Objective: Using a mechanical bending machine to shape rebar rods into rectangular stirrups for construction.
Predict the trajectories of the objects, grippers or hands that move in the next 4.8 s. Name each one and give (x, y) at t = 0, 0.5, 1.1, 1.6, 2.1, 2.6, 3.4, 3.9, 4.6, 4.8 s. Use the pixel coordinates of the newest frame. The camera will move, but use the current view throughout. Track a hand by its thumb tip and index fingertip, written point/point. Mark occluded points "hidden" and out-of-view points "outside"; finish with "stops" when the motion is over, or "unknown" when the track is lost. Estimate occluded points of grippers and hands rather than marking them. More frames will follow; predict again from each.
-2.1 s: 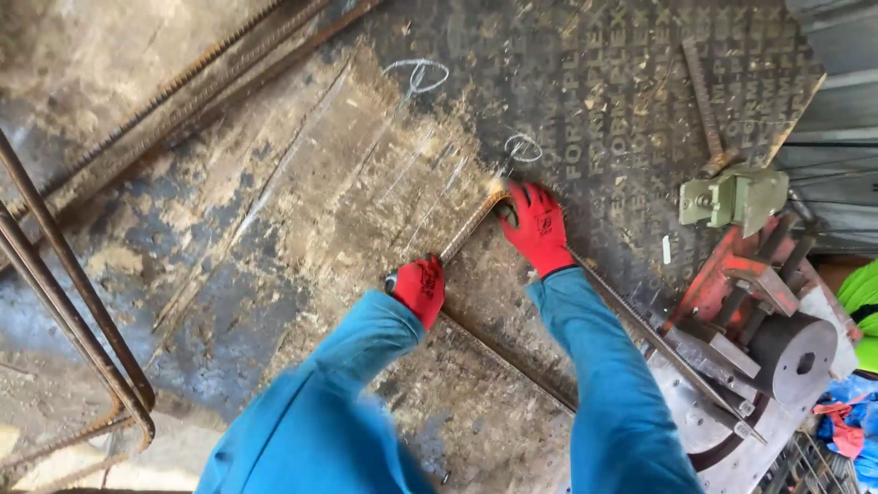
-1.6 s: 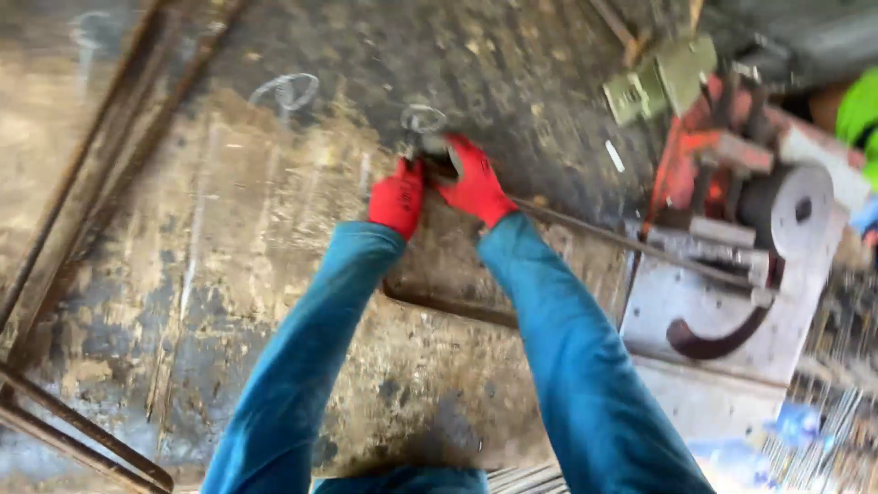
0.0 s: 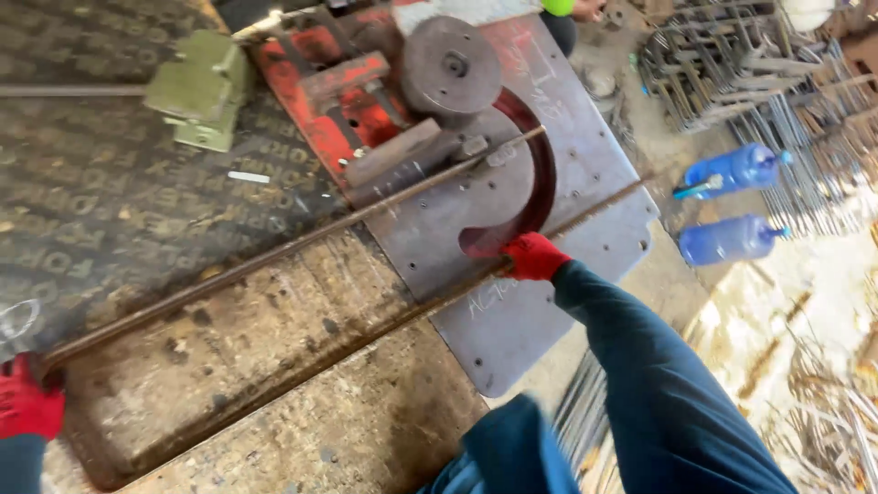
bunch of U-shaped rebar rods: (302, 244) (295, 242) (316, 223) (348, 219) (372, 221) (370, 221) (369, 230) (367, 230) (358, 225) (338, 228)
left hand: (66, 354)/(35, 338) (60, 365)/(33, 354) (494, 284)/(490, 263) (486, 269)/(479, 264) (519, 263)/(514, 261) (497, 274)/(488, 273) (512, 266)/(510, 273) (492, 252)/(467, 245) (522, 265)/(518, 259) (521, 262)/(514, 258)
right hand: (495, 276)/(500, 256) (525, 264)/(524, 257) (537, 247)/(541, 242) (554, 239)/(557, 226) (568, 239)/(576, 228) (582, 247)/(585, 227) (626, 215)/(627, 214) (633, 219)/(632, 217) (639, 212)/(622, 204) (640, 210)/(642, 206)

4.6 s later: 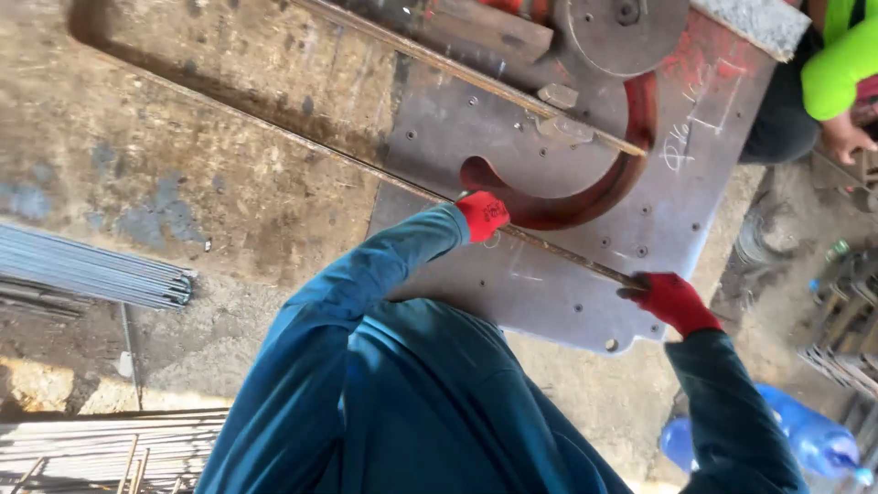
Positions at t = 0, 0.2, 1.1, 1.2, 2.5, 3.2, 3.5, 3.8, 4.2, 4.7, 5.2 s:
bunch of U-shaped rebar rods: (405, 45) (386, 27) (394, 40) (385, 44) (380, 3) outside (375, 4) (380, 12) (380, 8) (379, 7) (332, 1)
left hand: (494, 230)/(497, 223) (496, 227)/(496, 219) outside outside (462, 59)/(454, 73) (465, 59)/(458, 70) (458, 65)/(459, 74) stops
right hand: (628, 296)/(625, 277) (631, 295)/(638, 297) (641, 288)/(630, 288) (647, 290)/(632, 292) (639, 275)/(636, 277) (642, 279)/(640, 279) (636, 278)/(636, 279) (650, 277)/(649, 275) (652, 268)/(654, 267) (658, 267)/(662, 266) (655, 260)/(665, 249)

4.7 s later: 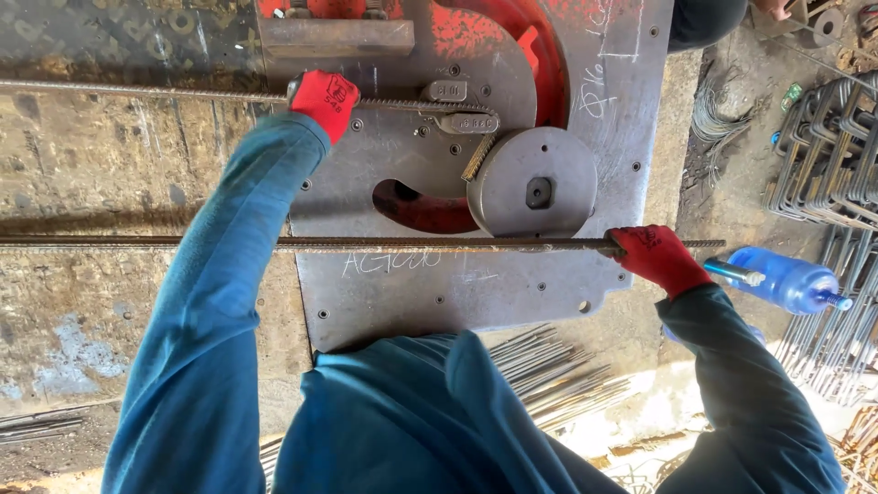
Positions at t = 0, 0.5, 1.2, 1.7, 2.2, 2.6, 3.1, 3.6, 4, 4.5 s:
bunch of U-shaped rebar rods: (206, 95) (152, 99) (156, 80) (152, 82) (115, 84) (143, 224) (206, 379) (230, 362) (187, 379) (177, 382)
left hand: (333, 110)/(333, 118) (339, 103)/(339, 106) (356, 111)/(347, 98) (354, 110)/(354, 79) (340, 104)/(329, 90) (337, 257)/(329, 208) (345, 382)/(346, 361) (358, 349)/(365, 338) (164, 265)/(160, 230) (180, 261)/(179, 242)
right hand: (611, 252)/(615, 249) (607, 242)/(613, 227) (604, 257)/(607, 254) (597, 259)/(599, 261) (599, 267)/(600, 265) (565, 292)/(585, 289) (566, 281)/(579, 264) (473, 330)/(483, 305) (346, 395)/(343, 380) (325, 397)/(330, 394)

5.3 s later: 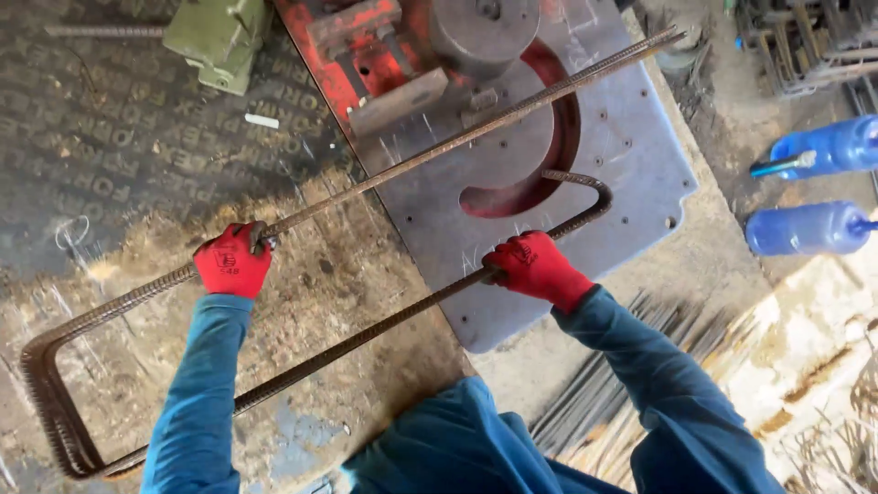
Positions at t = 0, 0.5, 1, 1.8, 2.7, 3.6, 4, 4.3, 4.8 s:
bunch of U-shaped rebar rods: (357, 340) (369, 312) (367, 308) (369, 297) (362, 313) (252, 362) (258, 361) (261, 364) (271, 366)
left hand: (262, 242)/(261, 228) (286, 229)/(282, 227) (321, 213)/(318, 202) (315, 202)/(312, 192) (193, 350)/(142, 351) (138, 382)/(131, 373) (148, 380)/(148, 379) (141, 377)/(140, 377) (154, 401)/(152, 411)
right hand: (495, 277)/(492, 267) (474, 262)/(484, 255) (472, 263)/(478, 248) (471, 244)/(477, 238) (470, 274)/(478, 266) (131, 316)/(96, 299) (135, 326)/(101, 312) (125, 318)/(105, 305) (142, 319)/(118, 303)

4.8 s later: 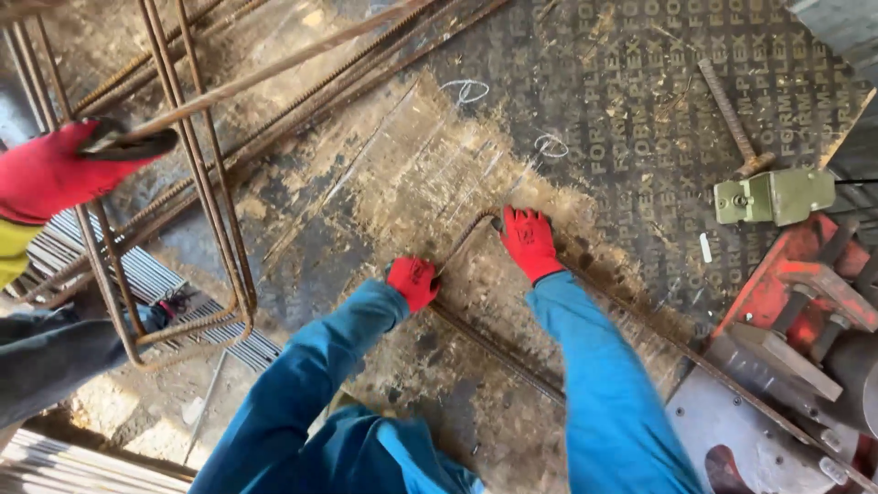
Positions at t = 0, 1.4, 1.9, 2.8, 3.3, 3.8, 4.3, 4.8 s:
bunch of U-shaped rebar rods: (528, 376) (506, 310) (473, 275) (477, 280) (464, 245) (482, 284) (483, 283) (464, 265)
left hand: (439, 279)/(426, 279) (427, 244)/(412, 246) (397, 186)/(383, 191) (403, 190)/(385, 194) (360, 187)/(353, 200) (417, 178)/(415, 170) (422, 183)/(421, 171) (404, 181)/(404, 177)
right hand: (501, 234)/(508, 210) (487, 207)/(491, 188) (464, 149)/(468, 131) (461, 142)/(464, 118) (463, 145)/(466, 125) (462, 147)/(451, 119) (459, 143)/(456, 116) (465, 145)/(465, 120)

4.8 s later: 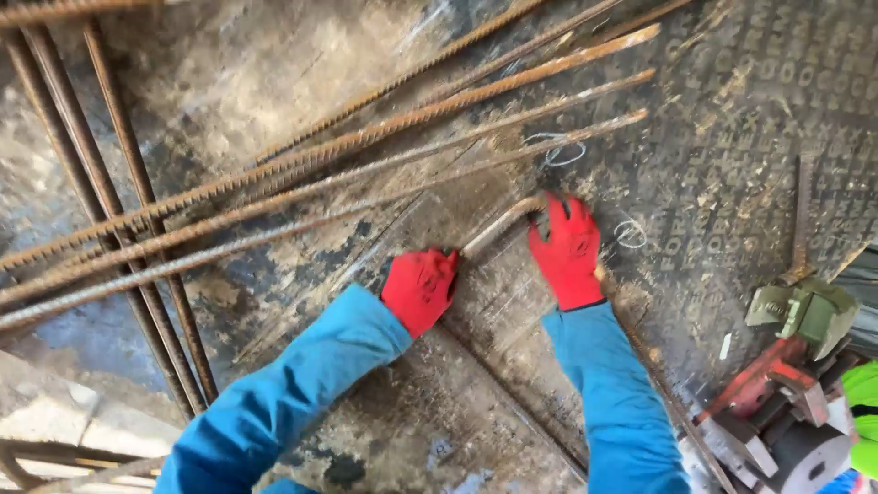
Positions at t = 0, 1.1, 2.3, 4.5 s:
bunch of U-shaped rebar rods: (535, 425) (515, 404) (525, 401) (567, 449)
left hand: (452, 269)/(448, 257) (435, 265)/(447, 249) (480, 237)/(490, 229) (576, 230)/(601, 202)
right hand: (535, 224)/(545, 194) (528, 211)/(534, 173) (536, 199)/(548, 177) outside

